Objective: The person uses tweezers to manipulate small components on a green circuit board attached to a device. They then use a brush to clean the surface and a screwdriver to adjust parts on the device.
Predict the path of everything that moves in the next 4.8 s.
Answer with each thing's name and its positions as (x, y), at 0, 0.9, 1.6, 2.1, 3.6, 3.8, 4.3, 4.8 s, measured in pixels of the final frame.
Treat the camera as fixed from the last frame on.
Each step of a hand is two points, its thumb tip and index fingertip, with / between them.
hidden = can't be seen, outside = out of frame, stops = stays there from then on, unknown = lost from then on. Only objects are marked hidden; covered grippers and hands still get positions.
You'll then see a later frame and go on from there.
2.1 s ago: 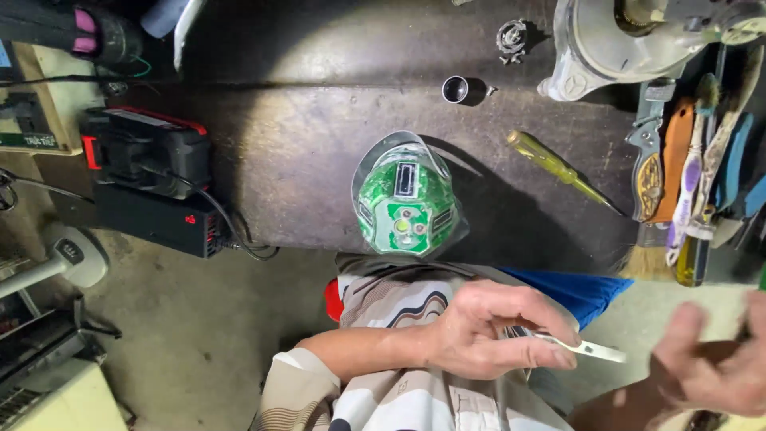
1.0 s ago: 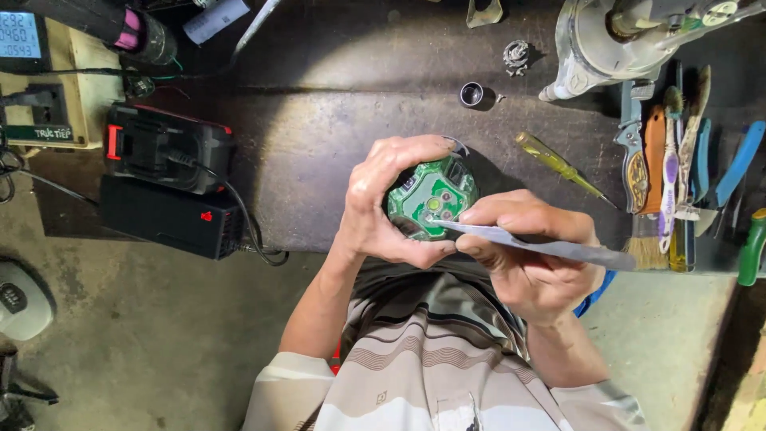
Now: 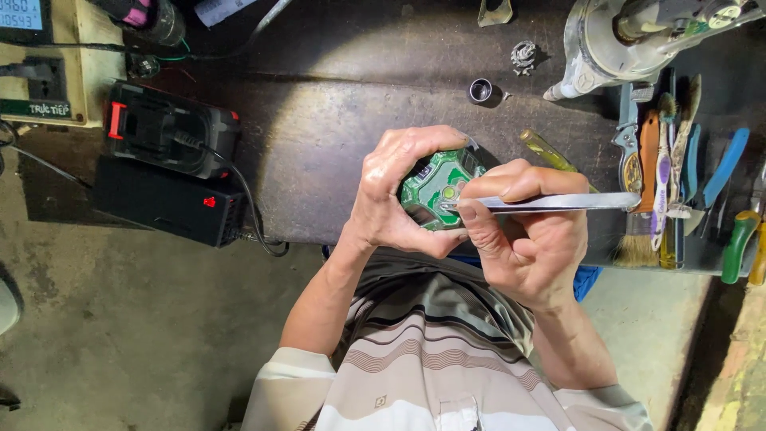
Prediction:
metal tweezers: (545, 204) (546, 209) (545, 210) (543, 214) (546, 232) (540, 232) stops
left hand: (462, 218)/(458, 149) (466, 216)/(461, 146) (465, 216)/(461, 147) (464, 217)/(460, 146) (468, 217)/(451, 142) (481, 215)/(434, 137) (477, 207)/(428, 138) (477, 209)/(428, 139)
right hand: (468, 200)/(474, 200) (470, 202)/(512, 196) (473, 205)/(512, 201) (474, 203)/(510, 208) (477, 210)/(524, 223) (473, 210)/(489, 224) (472, 206)/(517, 224) (468, 206)/(509, 228)

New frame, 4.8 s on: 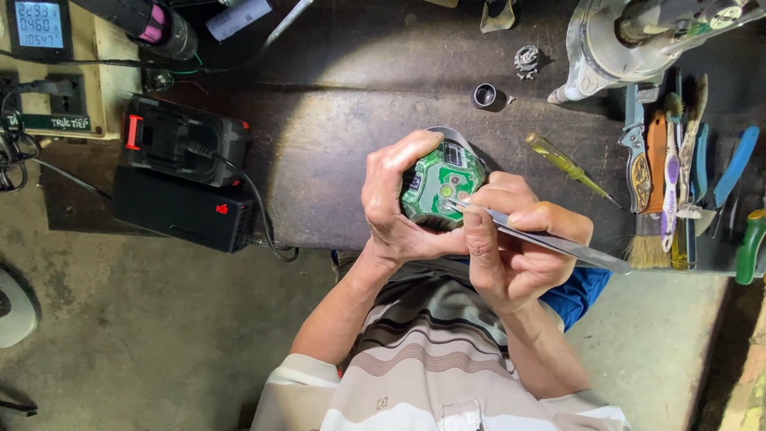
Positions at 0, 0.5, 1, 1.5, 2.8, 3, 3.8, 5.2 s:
metal tweezers: (542, 237) (540, 238) (541, 233) (544, 231) (545, 228) (546, 229) (546, 225) (618, 189)
left hand: (484, 213)/(434, 146) (485, 217)/(433, 146) (484, 217)/(434, 144) (482, 211)/(436, 145) (485, 218)/(438, 144) (486, 218)/(438, 145) (485, 217)/(437, 144) (476, 230)/(462, 149)
right hand: (475, 210)/(516, 231) (476, 213)/(520, 228) (475, 213)/(516, 238) (477, 210)/(518, 237) (476, 212)/(516, 220) (476, 207)/(512, 225) (475, 209)/(508, 219) (573, 192)/(559, 191)

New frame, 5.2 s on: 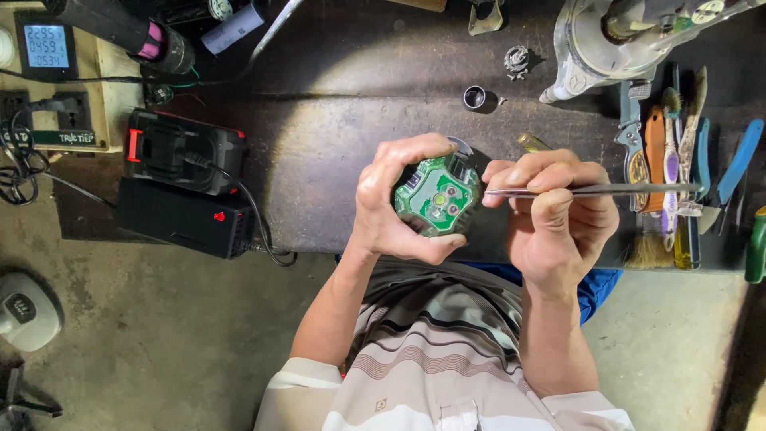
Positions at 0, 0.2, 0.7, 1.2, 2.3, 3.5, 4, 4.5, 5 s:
metal tweezers: (592, 189) (573, 197) (561, 201) (558, 204) (555, 200) (486, 131) stops
right hand: (547, 193)/(536, 192) (518, 202)/(535, 192) (498, 204)/(518, 194) (497, 201)/(520, 195) (499, 195)/(520, 191) (461, 197)/(496, 176) (464, 200)/(497, 182) (461, 197)/(495, 176) (458, 197)/(494, 177)

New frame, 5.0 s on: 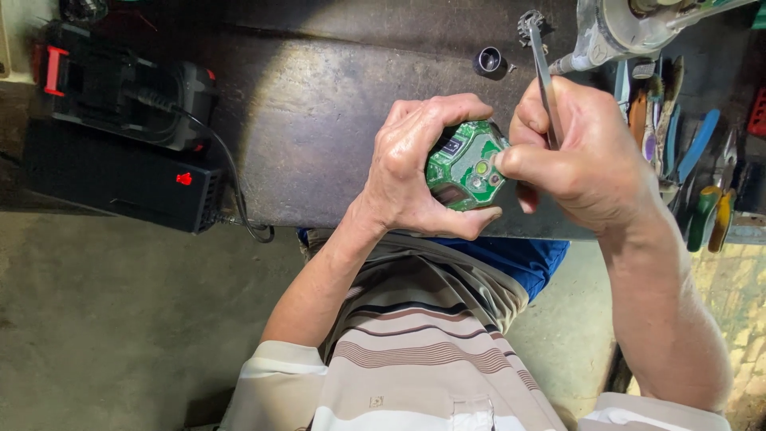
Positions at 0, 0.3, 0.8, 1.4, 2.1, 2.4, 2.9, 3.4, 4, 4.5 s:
green laser level: (467, 166) (469, 165) (467, 166) (471, 168) (469, 164) (472, 165) (479, 151) (486, 146) (488, 139) (489, 138)
metal tweezers: (545, 86) (552, 99) (545, 98) (553, 97) (545, 93) (544, 96) (577, 152) (554, 182) (541, 186) (542, 185)
left hand: (497, 208)/(481, 116) (493, 208)/(482, 116) (491, 205)/(481, 117) (503, 207)/(482, 116) (504, 206)/(482, 117) (503, 207)/(485, 116) (479, 195)/(469, 157) (472, 193)/(499, 178) (473, 191)/(494, 173) (470, 191)/(488, 173)
right hand: (500, 160)/(548, 137) (504, 180)/(548, 143) (510, 187)/(543, 148) (502, 179)/(544, 143) (509, 185)/(546, 146) (509, 184)/(546, 146) (500, 189)/(551, 177) (486, 188)/(529, 200) (484, 181)/(525, 202) (489, 181)/(528, 203)

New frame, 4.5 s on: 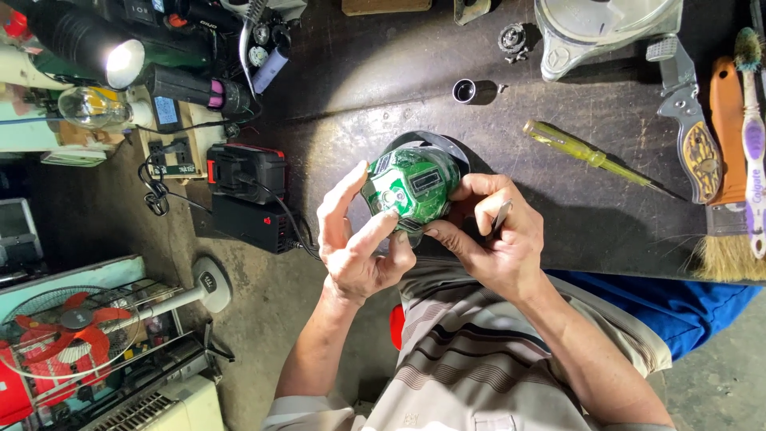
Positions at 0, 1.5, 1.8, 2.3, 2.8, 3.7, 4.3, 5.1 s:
green laser level: (414, 183) (413, 193) (414, 192) (414, 189) (412, 190) (386, 198) (385, 203) (383, 204)
metal tweezers: (499, 219) (498, 218) (499, 216) (499, 216) (498, 217) (512, 232) (438, 240) (433, 229)
left hand: (400, 231)/(395, 218) (400, 233)/(393, 213) (399, 237)/(398, 205) (400, 235)/(404, 204) (399, 234)/(401, 202) (390, 227)/(367, 169) (385, 230)/(386, 171) (387, 231)/(382, 173)
right hand: (430, 219)/(483, 238) (431, 220)/(483, 241) (430, 219)/(479, 239) (431, 218)/(482, 241) (431, 219)/(480, 241) (499, 224)/(495, 224) (390, 234)/(404, 228) (383, 230)/(398, 226)

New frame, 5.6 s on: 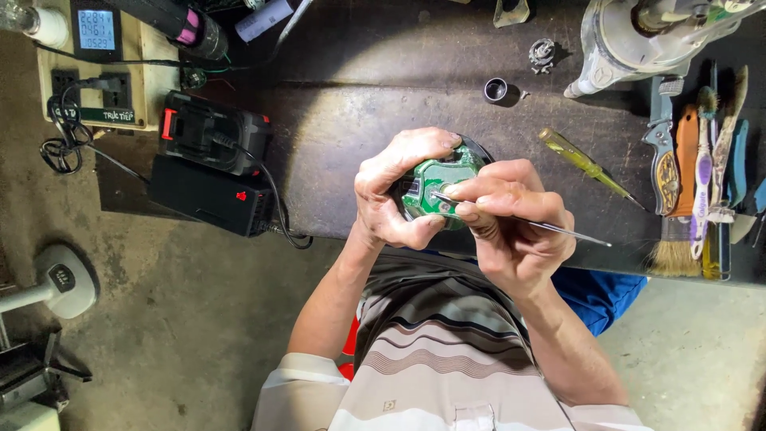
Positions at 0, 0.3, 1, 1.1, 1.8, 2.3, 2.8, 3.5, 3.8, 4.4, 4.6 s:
right hand: (463, 207)/(487, 208) (463, 205)/(490, 209) (467, 207)/(488, 206) (464, 205)/(485, 201) (458, 203)/(481, 199) (458, 200)/(479, 197) stops

